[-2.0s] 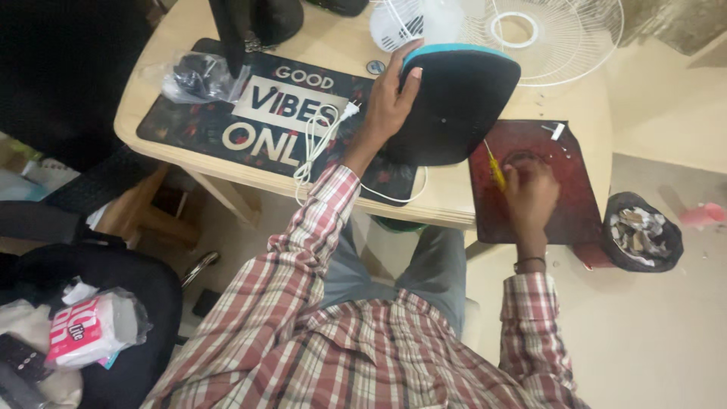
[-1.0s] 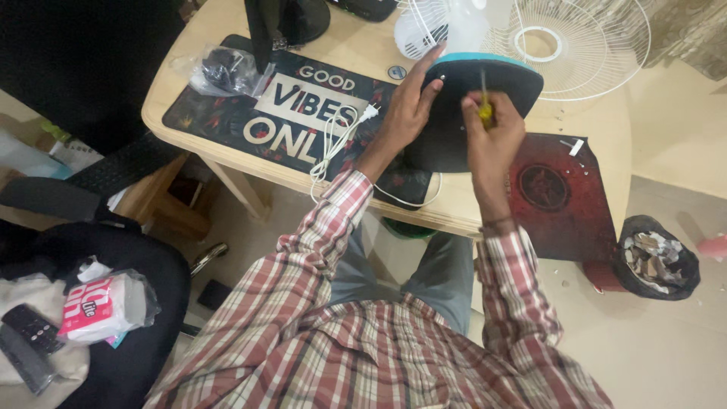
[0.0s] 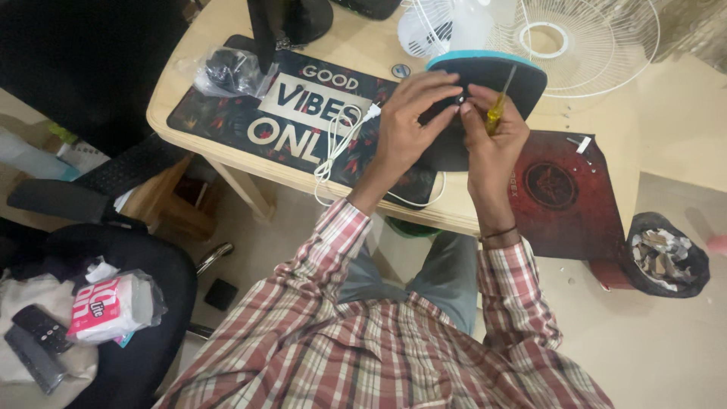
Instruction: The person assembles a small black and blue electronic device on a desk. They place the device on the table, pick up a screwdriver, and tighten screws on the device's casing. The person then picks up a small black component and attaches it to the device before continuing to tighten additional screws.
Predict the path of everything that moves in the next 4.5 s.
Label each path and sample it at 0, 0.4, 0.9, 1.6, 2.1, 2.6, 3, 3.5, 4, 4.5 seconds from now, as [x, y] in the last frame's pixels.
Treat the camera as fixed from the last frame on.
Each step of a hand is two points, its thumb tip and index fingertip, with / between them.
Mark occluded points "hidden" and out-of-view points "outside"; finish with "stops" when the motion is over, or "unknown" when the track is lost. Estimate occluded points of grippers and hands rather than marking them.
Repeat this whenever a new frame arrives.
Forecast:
yellow-handled screwdriver: [499, 106] [518, 121] [531, 137] [536, 145] [521, 145] [533, 136] [533, 130] [516, 129] [517, 126] [526, 122]
small black rubber foot with screw: [461, 99] [477, 106] [489, 117] [488, 119] [486, 118] [486, 123] [485, 122] [482, 123] [483, 127] [489, 125]
left hand: [452, 108]/[457, 86] [467, 121]/[470, 82] [479, 128]/[482, 114] [487, 131]/[466, 91] [483, 128]/[471, 81] [485, 133]/[470, 78] [484, 132]/[468, 79] [478, 132]/[468, 84] stops
right hand: [466, 107]/[472, 92] [478, 115]/[486, 105] [492, 124]/[495, 114] [500, 128]/[501, 123] [496, 123]/[500, 120] [493, 127]/[500, 123] [492, 126]/[499, 125] [492, 128]/[498, 126] [494, 129]/[496, 134] [495, 126]/[504, 122]

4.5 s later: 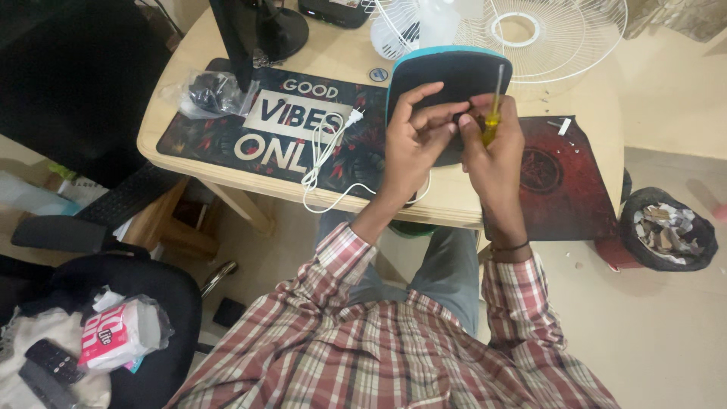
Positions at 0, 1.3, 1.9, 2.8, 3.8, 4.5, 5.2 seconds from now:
yellow-handled screwdriver: [494, 111] [450, 81] [432, 78] [459, 50] [493, 16] [474, 0] [478, 12]
table fan with black and blue base: [449, 100] [449, 100] [448, 107] [455, 104] [465, 66] [453, 63] [461, 62]
small black rubber foot with screw: [459, 118] [421, 86] [413, 80] hidden outside stops
left hand: [452, 125]/[438, 83] [393, 90]/[376, 67] [417, 95]/[409, 55] [429, 77]/[423, 37] [446, 3]/outside outside outside
right hand: [466, 119]/[474, 114] [424, 89]/[428, 83] [420, 82]/[424, 75] [434, 67]/[446, 74] [503, 35]/[498, 15] [478, 15]/outside outside/[469, 23]

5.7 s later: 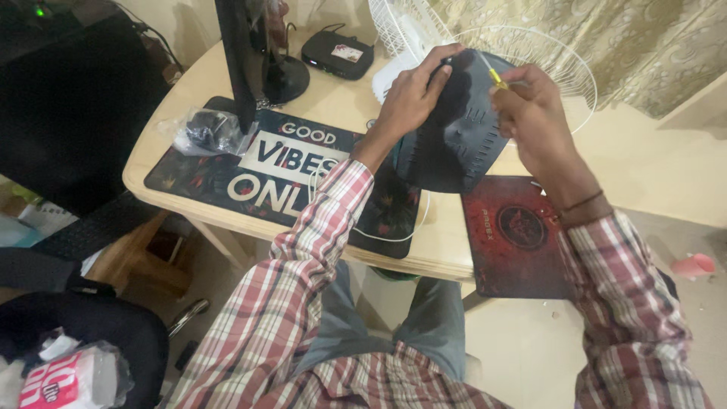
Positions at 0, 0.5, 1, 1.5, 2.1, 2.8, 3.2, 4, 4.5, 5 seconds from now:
yellow-handled screwdriver: [498, 80] [472, 76] [473, 71] [473, 77] [471, 77] [464, 92] [481, 96] [472, 78] [472, 84] [465, 95]
right hand: [497, 89]/[499, 82] [477, 90]/[479, 69] [474, 86]/[481, 68] [475, 89]/[480, 72] [471, 89]/[480, 82] [474, 89]/[458, 98] [482, 101]/[485, 95] [483, 94]/[474, 73] [478, 89]/[478, 85] [474, 92]/[455, 96]

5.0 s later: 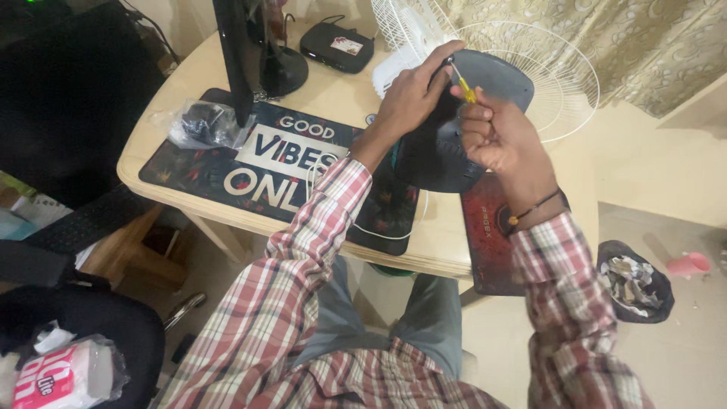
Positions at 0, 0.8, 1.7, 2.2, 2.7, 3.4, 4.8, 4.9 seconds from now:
yellow-handled screwdriver: [467, 91] [488, 68] [479, 71] [472, 72] [474, 92] [476, 76] [473, 93] [484, 84]
right hand: [477, 88]/[457, 92] [496, 87]/[493, 72] [488, 86]/[485, 72] [471, 77]/[472, 87] [484, 86]/[464, 94] [481, 92]/[476, 69] [484, 95]/[466, 101] [490, 93]/[480, 96]

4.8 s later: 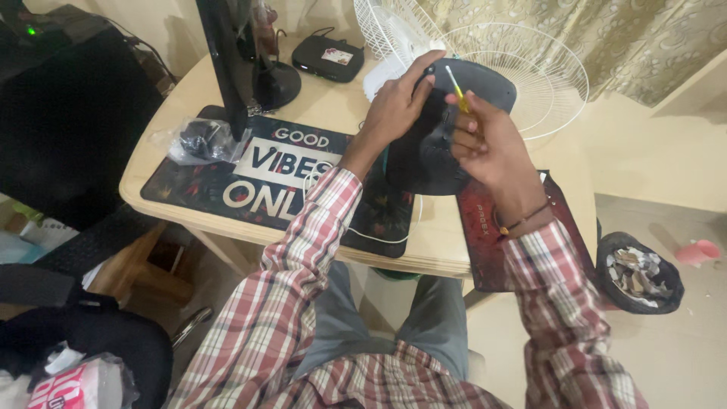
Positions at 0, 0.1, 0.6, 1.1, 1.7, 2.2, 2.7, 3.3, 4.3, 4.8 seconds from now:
yellow-handled screwdriver: [459, 94] [469, 85] [458, 75] [456, 74] [457, 76] [458, 75] [457, 76] [451, 84] [458, 83] [461, 78]
right hand: [470, 96]/[453, 103] [475, 94]/[467, 98] [469, 91]/[459, 71] [464, 87]/[457, 69] [463, 91]/[459, 70] [465, 93]/[459, 70] [462, 93]/[456, 70] [452, 82]/[457, 96] [460, 97]/[461, 75] [464, 96]/[460, 67]

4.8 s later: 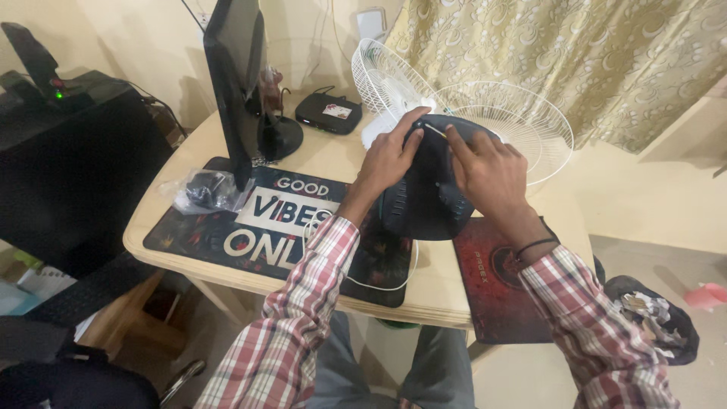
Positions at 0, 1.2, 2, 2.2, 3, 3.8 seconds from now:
right hand: [452, 153]/[447, 128] [455, 158]/[442, 130] [440, 132]/[444, 142] [449, 141]/[433, 152] [453, 155]/[450, 137] [453, 156]/[444, 132]

